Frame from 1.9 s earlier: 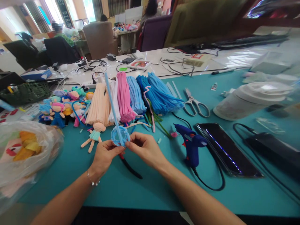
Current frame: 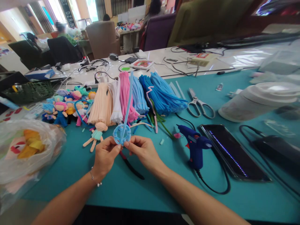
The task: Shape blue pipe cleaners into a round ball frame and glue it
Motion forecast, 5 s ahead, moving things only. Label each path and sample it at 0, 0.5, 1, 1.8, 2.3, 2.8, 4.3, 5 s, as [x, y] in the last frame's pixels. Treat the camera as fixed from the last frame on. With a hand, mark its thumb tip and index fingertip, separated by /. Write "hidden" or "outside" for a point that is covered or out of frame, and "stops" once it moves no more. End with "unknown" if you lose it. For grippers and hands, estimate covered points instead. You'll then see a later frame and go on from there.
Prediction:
round blue pipe cleaner frame: [122, 134] [123, 132] [123, 133] [125, 134] [124, 132] [106, 121] [73, 170] [104, 153]
red and black cutting pliers: [129, 164] [129, 164] [129, 164] [129, 164] [129, 164] [129, 164] [120, 161] [126, 173]
straight light blue pipe cleaner length: [129, 105] [123, 107] [142, 103] [157, 125] [187, 169] [82, 109] [45, 139] [103, 118]
left hand: [120, 143]/[121, 148] [122, 142]/[122, 142] [122, 143]/[121, 144] [124, 144]/[122, 147] [120, 141]/[120, 142] [107, 130]/[104, 131] [74, 184]/[74, 182] [103, 163]/[101, 165]
right hand: [121, 142]/[128, 149] [124, 139]/[130, 144] [127, 138]/[128, 137] [126, 141]/[128, 145] [124, 144]/[125, 149] [132, 136]/[129, 133] [128, 162]/[126, 145] [137, 171]/[125, 161]

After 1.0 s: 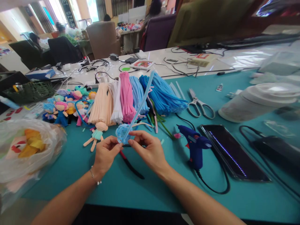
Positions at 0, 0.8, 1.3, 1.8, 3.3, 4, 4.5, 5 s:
round blue pipe cleaner frame: [123, 133] [126, 134] [124, 132] [106, 121] [74, 169] [104, 152] [108, 149] [108, 148]
red and black cutting pliers: [129, 164] [129, 164] [129, 164] [129, 164] [119, 163] [125, 174] [122, 167] [123, 167]
straight light blue pipe cleaner length: [142, 103] [157, 125] [187, 168] [83, 109] [48, 137] [104, 118] [119, 118] [123, 117]
left hand: [123, 143]/[121, 144] [124, 143]/[122, 146] [121, 141]/[120, 142] [107, 129]/[104, 131] [74, 183]/[74, 181] [103, 162]/[101, 164] [107, 160]/[105, 162] [108, 160]/[106, 162]
right hand: [127, 138]/[129, 136] [126, 141]/[128, 145] [125, 144]/[125, 149] [132, 135]/[129, 133] [128, 161]/[126, 145] [137, 171]/[126, 160] [129, 166]/[124, 157] [128, 166]/[125, 159]

